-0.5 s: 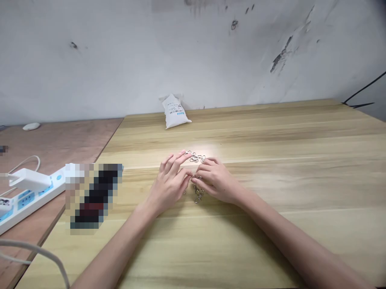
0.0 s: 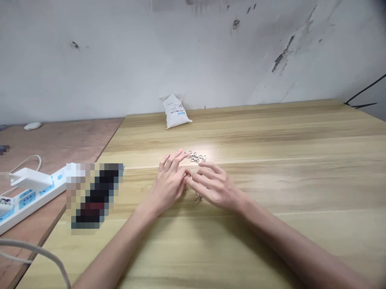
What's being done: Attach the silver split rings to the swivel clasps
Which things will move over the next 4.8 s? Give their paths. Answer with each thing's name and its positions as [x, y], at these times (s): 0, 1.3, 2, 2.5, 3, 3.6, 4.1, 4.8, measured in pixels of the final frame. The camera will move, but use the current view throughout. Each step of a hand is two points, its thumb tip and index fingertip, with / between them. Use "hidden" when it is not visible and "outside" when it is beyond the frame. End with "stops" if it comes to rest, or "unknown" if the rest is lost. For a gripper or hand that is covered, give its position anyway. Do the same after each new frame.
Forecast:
silver swivel clasp: [190, 177] [208, 189] [208, 189] hidden hidden hidden hidden hidden
silver swivel clasp: hidden hidden [196, 162] [193, 171] [190, 173] [190, 173] [188, 173] [191, 178]
left hand: [185, 175]/[189, 176] [179, 179]/[180, 183] [180, 176]/[184, 177] [191, 176]/[193, 176] [189, 174]/[190, 177] [189, 173]/[190, 176] [184, 171]/[188, 172] [186, 177]/[190, 179]
right hand: [194, 182]/[185, 186] [207, 162]/[208, 166] [200, 160]/[201, 165] [195, 169]/[193, 176] [191, 175]/[188, 175] [194, 177]/[189, 176] [200, 177]/[195, 178] [197, 177]/[192, 179]

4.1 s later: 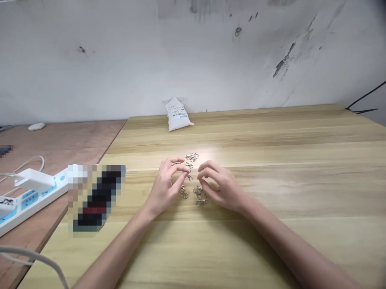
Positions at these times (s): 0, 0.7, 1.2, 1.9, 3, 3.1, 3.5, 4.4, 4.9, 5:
silver swivel clasp: [189, 165] [189, 165] [189, 165] [189, 167] [196, 182] [196, 185] [194, 186] [196, 176] [198, 179] [198, 180]
left hand: [185, 174]/[189, 175] [187, 180]/[191, 182] [179, 185]/[180, 188] [188, 170]/[188, 171] [191, 184]/[195, 187] [191, 187]/[195, 191] [191, 187]/[193, 192] [189, 175]/[193, 176] stops
right hand: [201, 180]/[196, 181] [198, 180]/[194, 182] [195, 197]/[197, 195] [205, 175]/[202, 177] [199, 183]/[200, 189] [199, 185]/[199, 191] [197, 185]/[197, 189] [194, 180]/[192, 186] [199, 184]/[199, 187] [199, 184]/[199, 188]

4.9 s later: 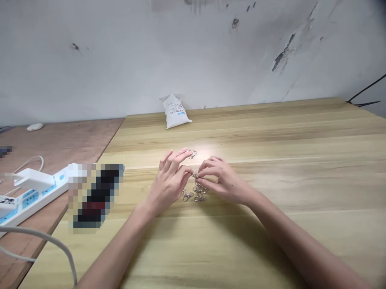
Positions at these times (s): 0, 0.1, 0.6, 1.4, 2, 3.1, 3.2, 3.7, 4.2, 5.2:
silver swivel clasp: hidden hidden hidden hidden [175, 160] hidden hidden [166, 167] [192, 177] [190, 173]
left hand: [188, 173]/[192, 174] [188, 173]/[192, 175] [188, 175]/[193, 177] [178, 177]/[179, 179] [181, 184]/[181, 183] [171, 164]/[168, 169] [168, 164]/[167, 169] [171, 167]/[171, 170] [189, 178]/[190, 181] [185, 171]/[188, 173]
right hand: [197, 181]/[197, 184] [197, 181]/[197, 185] [204, 178]/[203, 185] [201, 175]/[198, 177] [195, 197]/[200, 200] [195, 183]/[205, 192] [195, 184]/[205, 193] [195, 182]/[203, 191] [191, 183]/[190, 188] [197, 177]/[193, 182]

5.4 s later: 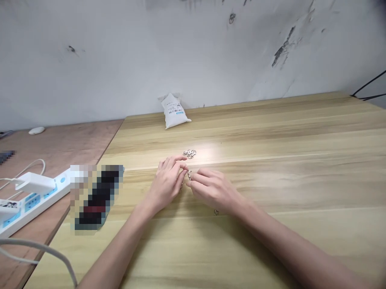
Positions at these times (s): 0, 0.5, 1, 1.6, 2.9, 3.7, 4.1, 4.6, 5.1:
silver split ring: [186, 170] [189, 171] [187, 171] [179, 177] hidden hidden hidden hidden hidden
left hand: [183, 170]/[187, 171] [185, 171]/[189, 172] [185, 172]/[188, 174] [177, 176]/[178, 178] [191, 171]/[194, 170] [194, 172]/[197, 174] [195, 173]/[199, 173] [189, 172]/[192, 174] [188, 170]/[190, 172]
right hand: [194, 181]/[193, 189] [192, 180]/[192, 178] [201, 172]/[196, 172] [199, 181]/[196, 187] [197, 174]/[190, 174] [199, 175]/[202, 182] [200, 173]/[203, 181] [202, 170]/[201, 174] [195, 180]/[194, 182]

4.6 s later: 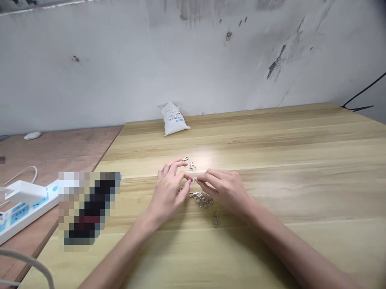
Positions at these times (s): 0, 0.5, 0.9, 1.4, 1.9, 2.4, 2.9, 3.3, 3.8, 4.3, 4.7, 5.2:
silver swivel clasp: [192, 166] [192, 166] [192, 166] [192, 166] [192, 166] [192, 166] [192, 166] [192, 166] [194, 174] [197, 182] [196, 182] [197, 178]
silver split ring: [191, 180] [190, 177] [190, 178] [188, 177] [186, 177] [187, 176] [175, 189] hidden hidden hidden hidden hidden
left hand: [188, 180]/[190, 183] [186, 179]/[189, 181] [187, 178]/[190, 179] [185, 180]/[189, 181] [183, 177]/[185, 181] [183, 176]/[186, 178] [172, 186]/[172, 189] [189, 167]/[190, 169] [196, 166]/[196, 170] [193, 182]/[195, 184] stops
right hand: [201, 179]/[199, 183] [194, 190]/[193, 191] [198, 181]/[197, 186] [192, 192]/[187, 194] [193, 185]/[196, 184] [198, 178]/[197, 179] [203, 180]/[201, 184] [209, 180]/[205, 181] [210, 174]/[205, 176] [199, 185]/[190, 189] [199, 181]/[198, 192] [199, 178]/[197, 186]

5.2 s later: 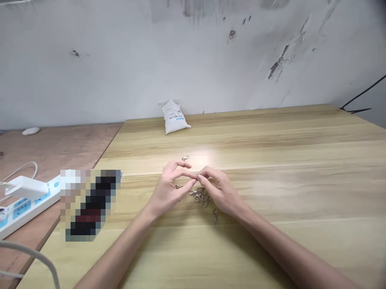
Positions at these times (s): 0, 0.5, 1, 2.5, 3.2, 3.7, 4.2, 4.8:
silver swivel clasp: [197, 177] [196, 178] [195, 179] [197, 187] [195, 183] [197, 179] [198, 182] hidden
silver split ring: hidden hidden hidden [194, 190] [193, 183] [191, 182] [176, 185] hidden
left hand: [192, 180]/[196, 180] [192, 180]/[195, 182] [193, 180]/[195, 184] [193, 187]/[193, 190] [192, 181]/[192, 184] [190, 181]/[191, 184] [174, 183]/[173, 187] [183, 159]/[184, 162]
right hand: [199, 176]/[197, 185] [198, 176]/[197, 185] [197, 177]/[196, 186] [198, 189]/[201, 192] [198, 188]/[194, 186] [201, 179]/[199, 182] [200, 183]/[201, 186] [201, 179]/[202, 184]

